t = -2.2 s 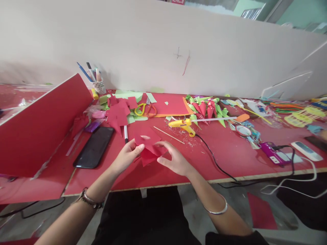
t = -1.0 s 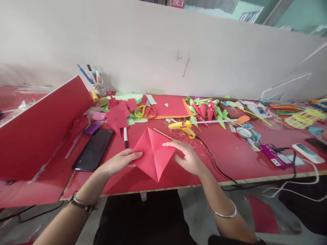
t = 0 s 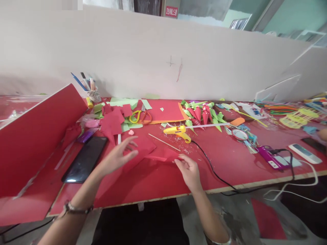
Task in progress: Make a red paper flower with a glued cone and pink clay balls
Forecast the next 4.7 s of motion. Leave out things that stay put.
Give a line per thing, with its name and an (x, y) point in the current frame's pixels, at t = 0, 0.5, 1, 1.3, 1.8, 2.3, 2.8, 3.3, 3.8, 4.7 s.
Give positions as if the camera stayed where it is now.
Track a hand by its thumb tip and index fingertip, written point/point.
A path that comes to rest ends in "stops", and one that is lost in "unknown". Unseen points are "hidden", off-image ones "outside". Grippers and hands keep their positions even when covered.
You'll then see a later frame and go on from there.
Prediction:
creased red paper square: (161, 159) (149, 153) (149, 151) (147, 153) (145, 153) (145, 156) (148, 161) (148, 161) (144, 164) (147, 164)
left hand: (137, 151)/(139, 138) (140, 160)/(140, 163) (144, 158)/(145, 162) (142, 159)/(141, 165) (143, 161)/(144, 159) (147, 163)/(148, 163) (147, 168)/(148, 168) (144, 169)/(147, 176) (150, 174)/(147, 183) (149, 168)/(143, 185)
right hand: (175, 160)/(175, 159) (158, 156)/(157, 158) (155, 156)/(151, 166) (151, 159)/(149, 166) (147, 160)/(147, 162) (148, 162)/(148, 162) (151, 164)/(148, 161) (152, 162)/(151, 158) (149, 170)/(151, 170) (150, 167)/(153, 172)

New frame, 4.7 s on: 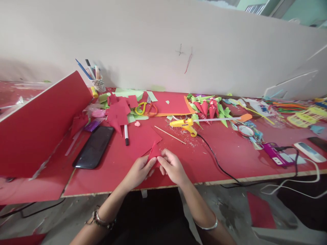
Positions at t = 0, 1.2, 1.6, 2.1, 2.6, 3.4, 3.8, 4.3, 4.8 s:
creased red paper square: (154, 154) (152, 157) (151, 168) (151, 172) (153, 169) (152, 164) (154, 160) (155, 164) (152, 160)
left hand: (157, 158)/(151, 173) (159, 164)/(159, 175) (154, 157)/(146, 170) (151, 154)/(145, 169) (157, 162)/(153, 171) (152, 155)/(150, 167) (154, 161)/(156, 174) (154, 165)/(160, 176) (159, 163)/(156, 172)
right hand: (158, 157)/(160, 162) (158, 158)/(162, 172) (157, 162)/(159, 172) (158, 167)/(156, 167) (158, 161)/(159, 159) (162, 163)/(156, 157) (161, 164)/(159, 166) (161, 160)/(162, 163) (160, 160)/(160, 162)

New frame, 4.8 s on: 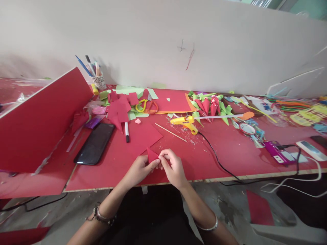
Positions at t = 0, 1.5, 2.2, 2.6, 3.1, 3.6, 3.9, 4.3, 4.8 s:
creased red paper square: (153, 157) (157, 158) (158, 163) (157, 162) (153, 160) (152, 162) (151, 163) (145, 161) (140, 166)
left hand: (160, 159)/(157, 168) (153, 155)/(148, 166) (155, 161)/(150, 172) (154, 159)/(150, 172) (152, 161)/(148, 175) (152, 163)/(145, 173) (151, 165)/(150, 169) (141, 162)/(139, 168) (137, 168)/(136, 173)
right hand: (161, 157)/(160, 159) (158, 150)/(162, 161) (160, 150)/(166, 163) (158, 154)/(164, 167) (154, 164)/(161, 175) (151, 170)/(156, 179) (154, 166)/(161, 177) (155, 147)/(156, 143) (146, 140)/(151, 123)

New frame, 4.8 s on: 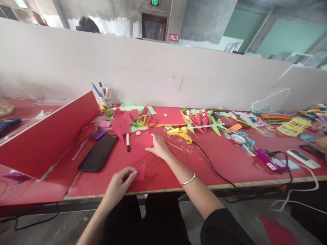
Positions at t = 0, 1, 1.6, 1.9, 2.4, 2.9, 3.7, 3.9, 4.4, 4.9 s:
creased red paper square: (140, 171) (148, 145) stops
red paper sheet: (143, 148) (161, 172) (161, 170) (160, 169) (159, 170) (159, 170) (159, 171) (159, 172) (160, 172) (161, 170)
left hand: (137, 172)/(135, 179) (146, 145)/(146, 139) (159, 177)/(162, 154) (161, 176)/(160, 150) (161, 178)/(160, 151) (161, 179)/(161, 152) (159, 181)/(158, 154) (159, 183)/(161, 161) (158, 184)/(164, 171) (153, 191)/(164, 178)
right hand: (146, 149)/(151, 134) (179, 178)/(166, 177) (170, 169)/(170, 172) (160, 162)/(163, 164) (159, 161)/(163, 162) (159, 160)/(162, 161) stops

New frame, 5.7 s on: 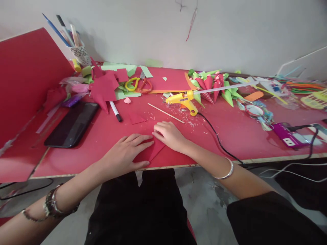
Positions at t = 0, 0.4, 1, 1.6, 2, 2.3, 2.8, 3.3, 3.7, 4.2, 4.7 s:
red paper sheet: (153, 149) (154, 149) (157, 147) (159, 141) (160, 145) (159, 133) (156, 154) (155, 146) (156, 140) (153, 139) (156, 137)
left hand: (148, 161)/(155, 143) (147, 164)/(155, 142) (146, 163)/(154, 141) (146, 163)/(154, 140) (153, 160)/(160, 139) (157, 145)/(162, 138) (147, 143)/(149, 144) (147, 163)/(152, 153) (149, 150)/(145, 150) (143, 144)/(134, 145) (143, 154)/(159, 150)
right hand: (153, 132)/(158, 135) (160, 142)/(156, 137) (167, 166)/(159, 151) (182, 140)/(178, 130) (175, 137)/(167, 130) (175, 141)/(171, 127) (171, 158)/(161, 149) (161, 159)/(156, 151) (161, 148)/(162, 148) (160, 143)/(165, 145) (160, 143)/(164, 144)

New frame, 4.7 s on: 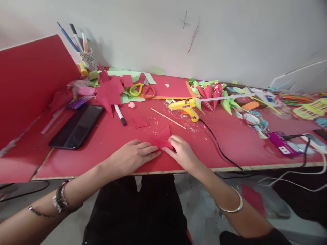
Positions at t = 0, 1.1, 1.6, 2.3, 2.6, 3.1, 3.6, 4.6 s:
red paper sheet: (159, 142) (159, 143) (160, 143) (158, 146) (168, 150) (171, 152) (174, 150) (165, 144)
left hand: (147, 158)/(163, 154) (126, 157)/(145, 155) (127, 159)/(146, 155) (145, 157)/(153, 142) (153, 162)/(157, 150) (153, 147)/(155, 141) (97, 120)/(81, 105) (152, 142)/(154, 131)
right hand: (164, 147)/(167, 149) (173, 160)/(166, 152) (176, 150)/(169, 138) (164, 147)/(159, 143) (176, 138)/(169, 144) (173, 136)/(168, 139) (172, 136)/(165, 137) (167, 129)/(165, 129)

